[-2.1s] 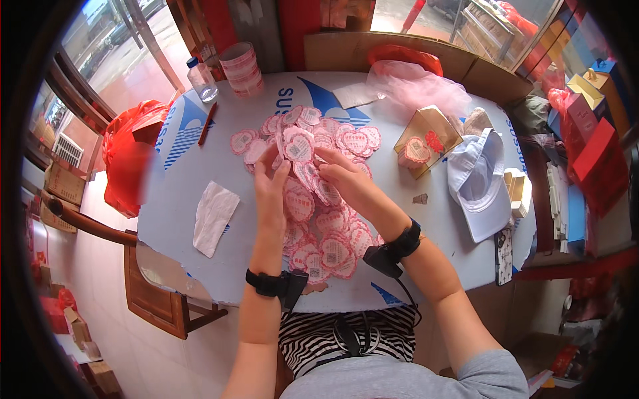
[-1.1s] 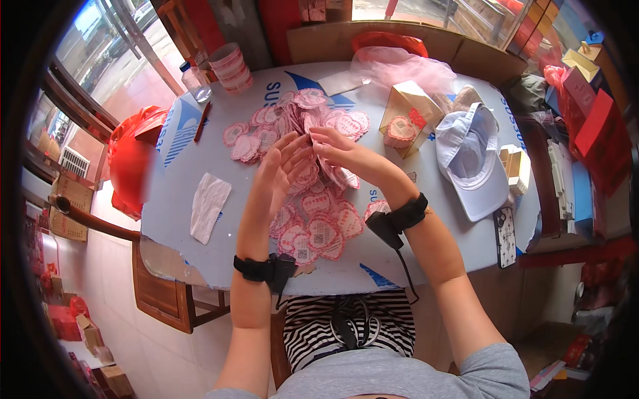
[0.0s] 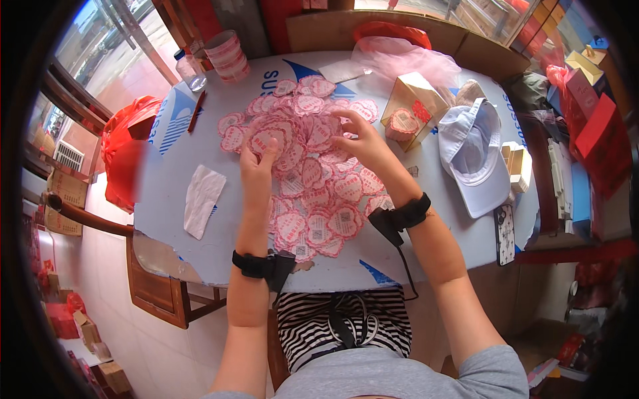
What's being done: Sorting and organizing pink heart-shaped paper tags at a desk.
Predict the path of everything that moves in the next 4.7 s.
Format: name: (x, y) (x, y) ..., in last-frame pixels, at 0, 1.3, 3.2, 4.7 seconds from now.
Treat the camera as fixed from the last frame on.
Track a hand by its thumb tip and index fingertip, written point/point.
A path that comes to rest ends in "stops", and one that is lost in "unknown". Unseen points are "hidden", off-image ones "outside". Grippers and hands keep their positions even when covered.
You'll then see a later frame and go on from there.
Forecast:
pile of pink heart-shaped paper tags: (303, 165) (306, 172) (324, 175) (317, 186)
left hand: (278, 142)/(264, 123) (251, 141)/(233, 129) (298, 239)/(278, 197) (303, 175)/(307, 177)
right hand: (330, 141)/(332, 113) (333, 115)/(340, 94) (390, 254)/(402, 207) (316, 177)/(333, 147)

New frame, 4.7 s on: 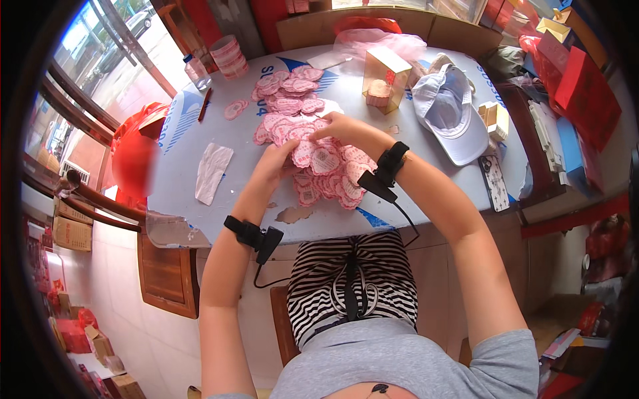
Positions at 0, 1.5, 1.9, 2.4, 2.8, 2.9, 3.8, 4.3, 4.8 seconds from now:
pile of pink heart-shaped paper tags: (312, 150) (320, 141) (313, 138) (316, 130) (310, 128) (310, 127) (322, 141) (311, 127) (313, 137)
left hand: (298, 138)/(302, 143) (293, 148)/(288, 116) (283, 116)/(277, 103) (300, 104)/(292, 97) (289, 87)/(283, 76) (283, 83)/(283, 76) (300, 128)/(299, 125) (287, 85)/(283, 75) (264, 126)/(262, 118)
right hand: (309, 140)/(324, 120) (354, 158)/(354, 117) (330, 153)/(315, 126) (314, 99)/(308, 97) (310, 81)/(296, 76) (310, 80)/(297, 75) (343, 128)/(339, 123) (306, 83)/(297, 75) (352, 118)/(345, 110)

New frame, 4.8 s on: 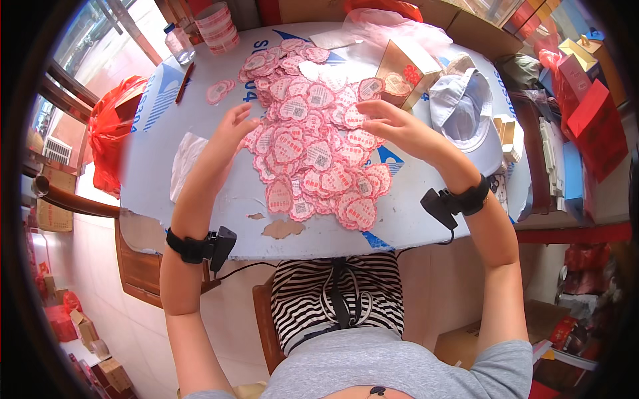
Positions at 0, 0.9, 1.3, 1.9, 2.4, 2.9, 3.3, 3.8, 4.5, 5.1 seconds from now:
pile of pink heart-shaped paper tags: (313, 140) (311, 130) (308, 117) (310, 121) (316, 132) (306, 138) (308, 143) (308, 143) (295, 121) (303, 143)
left hand: (252, 121)/(250, 107) (286, 127)/(298, 124) (260, 100)/(275, 92) (292, 51)/(289, 42) (309, 62)/(303, 58) (293, 75)/(290, 67) (277, 78)/(269, 77) (295, 115)/(287, 111) (280, 82)/(275, 52) (196, 262)/(219, 255)
right hand: (364, 123)/(354, 108) (333, 124)/(317, 120) (330, 107)/(314, 84) (361, 231)/(357, 186) (367, 235)/(364, 201) (353, 186)/(350, 156) (405, 149)/(411, 134) (348, 114)/(347, 109) (316, 76)/(313, 49) (430, 286)/(410, 277)

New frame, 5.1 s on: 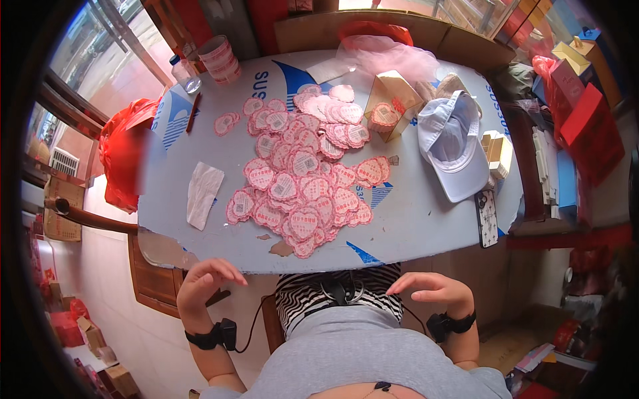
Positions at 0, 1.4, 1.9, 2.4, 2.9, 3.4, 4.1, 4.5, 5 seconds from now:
pile of pink heart-shaped paper tags: (305, 170) (305, 170) (305, 170) (305, 170) (305, 170) (307, 186) (315, 191) (314, 157) (312, 165)
left hand: (216, 277)/(235, 271) (269, 266)/(268, 258) (267, 274)/(266, 264) (271, 277)/(272, 270) (305, 282)/(308, 266) (297, 254)/(290, 228) (293, 233)/(289, 201) (290, 111)/(303, 106) (297, 131)/(310, 123)
right hand: (413, 296)/(395, 288) (397, 254)/(399, 254) (390, 261)/(391, 253) (386, 291)/(385, 280) (354, 281)/(349, 260) (331, 231)/(340, 200) (342, 191)/(345, 176) (329, 117)/(330, 108) (319, 131)/(321, 118)

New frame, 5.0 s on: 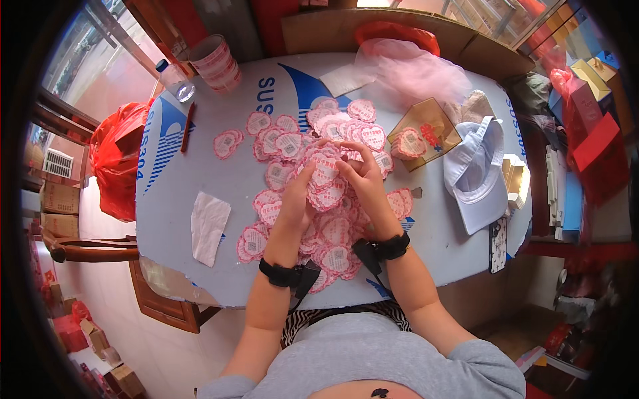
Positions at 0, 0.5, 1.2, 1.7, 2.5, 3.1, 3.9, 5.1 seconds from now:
pile of pink heart-shaped paper tags: (324, 185) (325, 191) (319, 189) (320, 185) (323, 176) (321, 164) (320, 172) (319, 174)
single pink heart-shaped paper tag: hidden hidden (354, 148) (334, 169) (330, 165) stops
left hand: (314, 163)/(328, 150) (317, 161)/(325, 144) (334, 171)/(329, 148) (315, 161)/(321, 147) (318, 167)/(333, 158) (323, 175)/(324, 154) (321, 178)/(327, 165) (317, 169)/(327, 156)
right hand: (340, 162)/(341, 144) (341, 167)/(345, 161) (371, 153)/(367, 156) (352, 162)/(348, 166) (346, 161)/(341, 163) (342, 162)/(337, 159) (346, 164)/(342, 163) (347, 161)/(347, 155)

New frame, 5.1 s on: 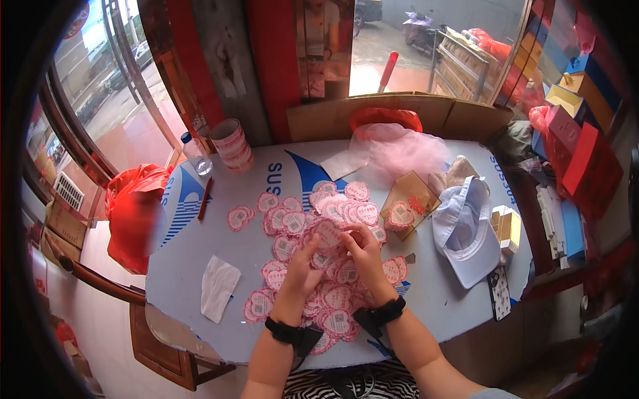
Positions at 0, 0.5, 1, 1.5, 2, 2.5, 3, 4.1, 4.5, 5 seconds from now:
pile of pink heart-shaped paper tags: (321, 249) (316, 252) (315, 248) (324, 264) stops
single pink heart-shaped paper tag: (329, 235) (341, 226) (327, 235) hidden hidden hidden hidden hidden hidden hidden
smartphone in patterned case: (499, 292) (499, 292) (499, 292) (499, 292) (496, 281) (513, 307) (501, 320) (496, 297) stops
left hand: (318, 242)/(327, 231) (294, 229)/(309, 219) (292, 228)/(304, 216) (285, 227)/(282, 210) (287, 225)/(286, 211) (283, 221)/(285, 208) (295, 219)/(299, 210) (342, 244)/(339, 226) (329, 265)/(344, 252) (324, 259)/(338, 249)
right hand: (344, 234)/(344, 229) (355, 227)/(353, 225) (343, 234)/(342, 233) (367, 261)/(375, 242) (486, 294)/(503, 282) (527, 308)/(515, 292) (519, 322)/(505, 304) (394, 271)/(380, 254) (396, 239)/(380, 230) (379, 252)/(364, 244)

